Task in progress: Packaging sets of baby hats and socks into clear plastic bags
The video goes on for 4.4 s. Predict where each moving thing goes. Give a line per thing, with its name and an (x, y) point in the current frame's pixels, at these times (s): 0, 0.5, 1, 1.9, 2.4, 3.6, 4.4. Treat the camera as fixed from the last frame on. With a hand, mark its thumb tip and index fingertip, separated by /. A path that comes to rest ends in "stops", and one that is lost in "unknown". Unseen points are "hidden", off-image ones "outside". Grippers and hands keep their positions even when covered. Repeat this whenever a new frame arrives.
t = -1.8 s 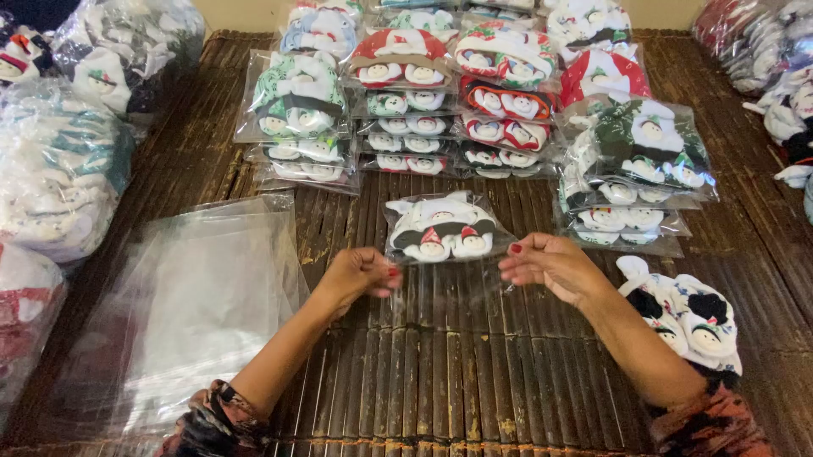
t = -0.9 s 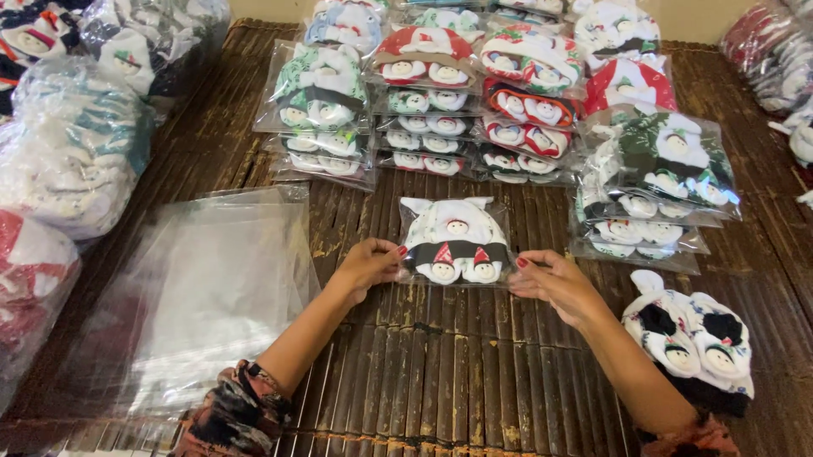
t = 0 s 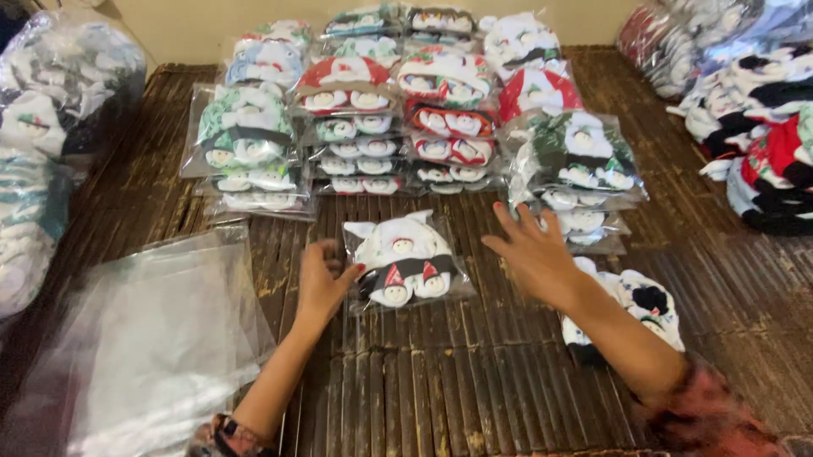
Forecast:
bagged white hat set with red-capped snowman socks: (404, 261) (390, 267) (390, 267) (390, 267) (390, 267) (398, 259) (538, 215)
stack of bagged hat sets with dark green top hat: (574, 175) (563, 184) (573, 176) (674, 155) (652, 127) stops
left hand: (362, 267)/(333, 246) (509, 214)/(492, 222) (540, 151)/(521, 185) (641, 143)/(619, 152) (601, 135)/(588, 141) (363, 275)/(353, 266) (502, 239)/(506, 225)
right hand: (515, 261)/(491, 239) (628, 176)/(628, 196) (624, 170)/(615, 192) (727, 171)/(712, 177) (707, 128)/(706, 142) (441, 260)/(446, 260) (574, 228)/(590, 212)

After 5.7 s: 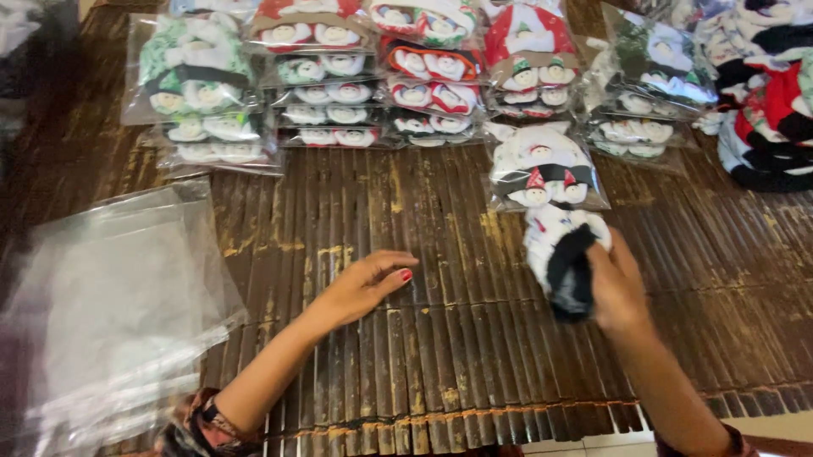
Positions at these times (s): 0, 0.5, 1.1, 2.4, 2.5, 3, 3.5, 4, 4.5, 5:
white patterned baby hat with ears and black brim: (565, 258) (437, 288) (434, 269) (424, 251) (427, 254) (432, 249) (426, 246) (424, 239) (421, 242) (418, 246)
white snowman baby sock with black cuff: hidden (412, 292) (415, 279) (400, 269) (399, 268) (480, 236) (481, 242) (428, 282) (425, 290) (437, 292)
white snowman baby sock with black cuff: hidden (456, 286) (447, 265) (493, 249) stops
left hand: (406, 273)/(417, 262) (382, 278)/(383, 259) (413, 281)/(407, 240) (376, 255)/(365, 212) (372, 251)/(363, 213) (431, 305)/(422, 281) (401, 269)/(401, 267) (403, 249)/(406, 237) (405, 281)/(416, 257) (403, 295)/(408, 278)
right hand: (587, 238)/(579, 225) (462, 276)/(453, 257) (452, 248)/(451, 240) (427, 297)/(419, 260) (406, 317)/(400, 270) (478, 231)/(472, 222) (483, 228)/(482, 233) (439, 288)/(424, 265) (423, 308)/(423, 274) (447, 315)/(432, 277)

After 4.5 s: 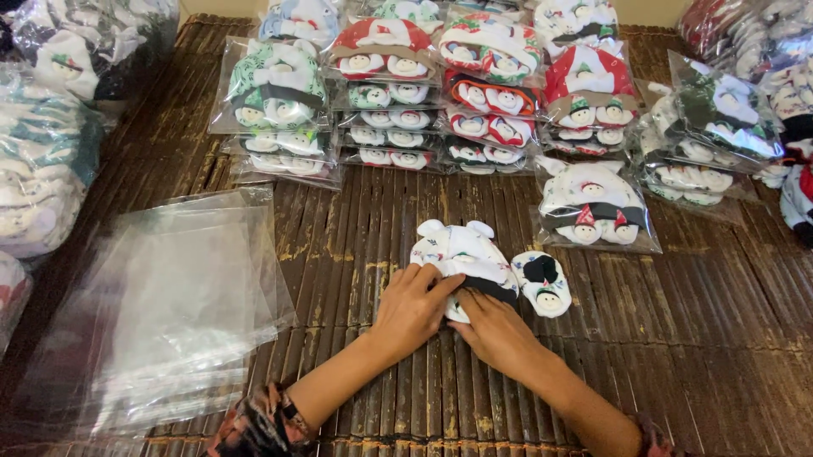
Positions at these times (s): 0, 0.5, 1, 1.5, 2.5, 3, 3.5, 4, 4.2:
white snowman baby sock with black cuff: (459, 307) (469, 309) (454, 310) (449, 317) (450, 318) (454, 320) stops
white snowman baby sock with black cuff: (542, 282) (542, 282) (542, 282) (542, 282) (542, 282) (542, 282) (532, 270) (486, 307) (491, 306)
left hand: (443, 297)/(457, 275) (441, 311)/(448, 294) (437, 305)/(448, 291) (425, 306)/(450, 291) (429, 307)/(451, 298) (443, 301)/(457, 294) (472, 293)/(480, 287) (479, 287)/(485, 284) (485, 288)/(490, 282)
right hand: (457, 325)/(459, 292) (482, 335)/(470, 296) (465, 334)/(461, 300) (462, 328)/(459, 313) (463, 318)/(463, 311) (582, 267)/(573, 263) (546, 295)/(534, 271) (500, 339)/(483, 314) (491, 333)/(475, 308)

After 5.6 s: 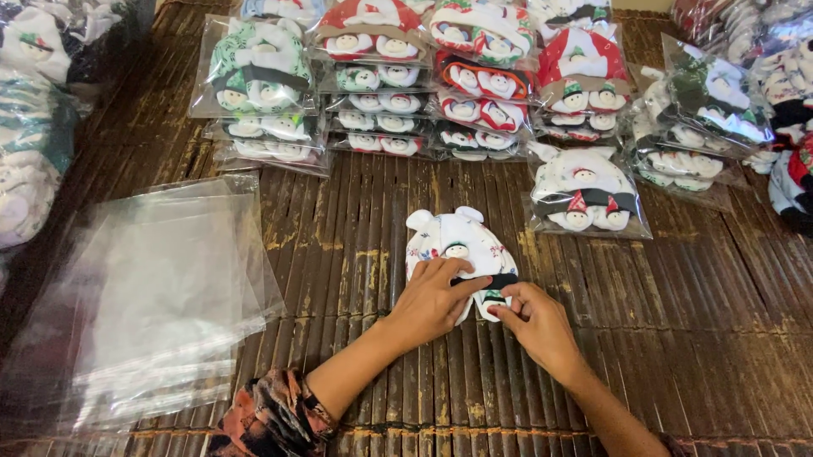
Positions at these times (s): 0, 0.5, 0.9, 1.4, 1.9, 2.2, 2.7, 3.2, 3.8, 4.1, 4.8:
clear plastic bag: hidden hidden hidden hidden hidden hidden (173, 289) (178, 287) (413, 229) (437, 231) (430, 228)
left hand: (462, 296)/(485, 277) (466, 301)/(476, 292) (434, 308)/(441, 283) (432, 304)/(440, 281) (427, 306)/(434, 294) (425, 304)/(434, 297) (233, 306)/(234, 268) (210, 279)/(209, 278) (463, 273)/(455, 259) (455, 299)/(468, 262) (432, 246)/(437, 222)
right hand: (493, 312)/(502, 300) (504, 302)/(505, 296) (498, 309)/(491, 302) (449, 315)/(455, 298) (457, 303)/(455, 297) (456, 302)/(450, 291) (525, 256)/(516, 251) (510, 268)/(505, 254) (479, 282)/(472, 278) (495, 266)/(493, 277) (520, 261)/(500, 263)

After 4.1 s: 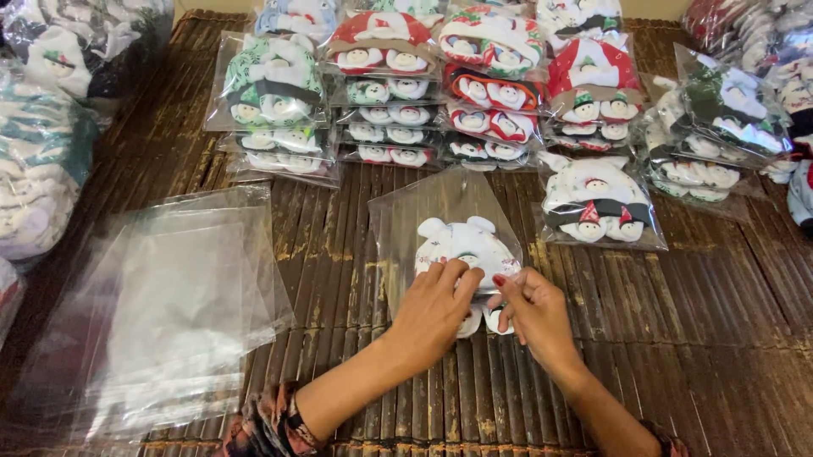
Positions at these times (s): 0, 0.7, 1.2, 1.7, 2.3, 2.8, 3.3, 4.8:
white patterned baby hat with ears and black brim: (466, 263) (466, 263) (466, 271) (578, 353) (494, 328) (490, 329) (499, 326) (496, 302)
white snowman baby sock with black cuff: (466, 321) (466, 321) (451, 322) (573, 423) (499, 393) (496, 391) (491, 387) (484, 365)
white snowman baby sock with black cuff: (498, 317) (498, 317) (498, 323) (634, 416) (538, 382) hidden hidden (522, 357)
clear plastic bag: (445, 241) (438, 239) (433, 229) (434, 251) (437, 254) (410, 247) (443, 233) (464, 250)
left hand: (463, 310)/(476, 272) (439, 257)/(445, 232) (432, 245)/(445, 218) (464, 304)/(484, 296) (465, 300)/(475, 293) (464, 273)/(480, 262) (498, 319)/(519, 291) (490, 331)/(504, 294)
right hand: (503, 276)/(502, 288) (529, 271)/(509, 273) (467, 280)/(485, 270) (604, 355)/(635, 325) (508, 340)/(536, 291) (481, 342)/(467, 309) (470, 338)/(479, 331) (545, 316)/(546, 316)

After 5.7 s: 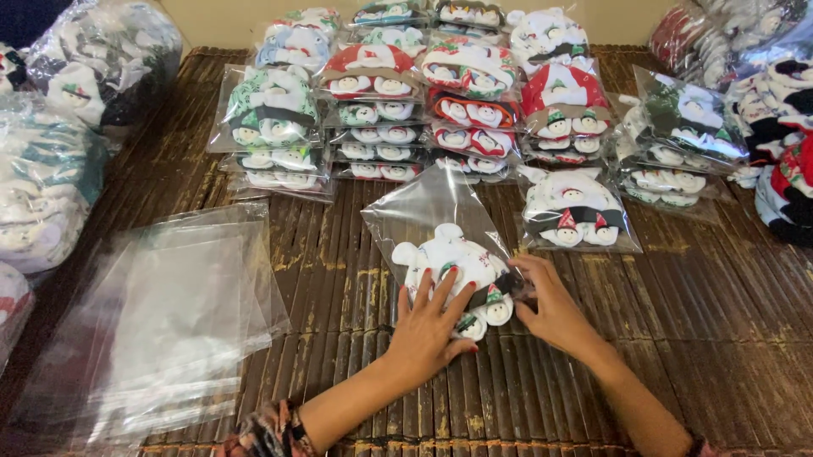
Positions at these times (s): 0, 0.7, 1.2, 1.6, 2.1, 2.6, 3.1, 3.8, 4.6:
white patterned baby hat with ears and black brim: (455, 274) (457, 296) (454, 295) (450, 262) (450, 258) (451, 254) (449, 255) (444, 246) (441, 256)
white snowman baby sock with black cuff: (469, 326) (463, 358) (461, 339) (458, 324) (456, 305) (452, 302) (447, 305) (441, 270) (433, 297)
white snowman baby sock with black cuff: (497, 308) (498, 339) (495, 330) (489, 295) (488, 296) (487, 290) (485, 295) (481, 265) (470, 294)
clear plastic bag: (442, 241) (453, 277) (454, 279) (454, 283) (459, 286) (462, 285) (459, 290) (451, 256) (441, 265)
left hand: (475, 345)/(472, 283) (463, 361)/(468, 317) (469, 348)/(483, 309) (472, 354)/(489, 322) (466, 378)/(468, 314) (411, 320)/(410, 321) (398, 318)/(396, 318) (385, 290)/(386, 291) (387, 313)/(383, 312)
right hand: (515, 308)/(509, 263) (524, 331)/(529, 317) (463, 386)/(466, 353) (440, 343)/(442, 286) (473, 395)/(469, 339) (528, 291)/(525, 301) (530, 298)/(528, 307) (522, 281)/(514, 283) (507, 294)/(506, 287)

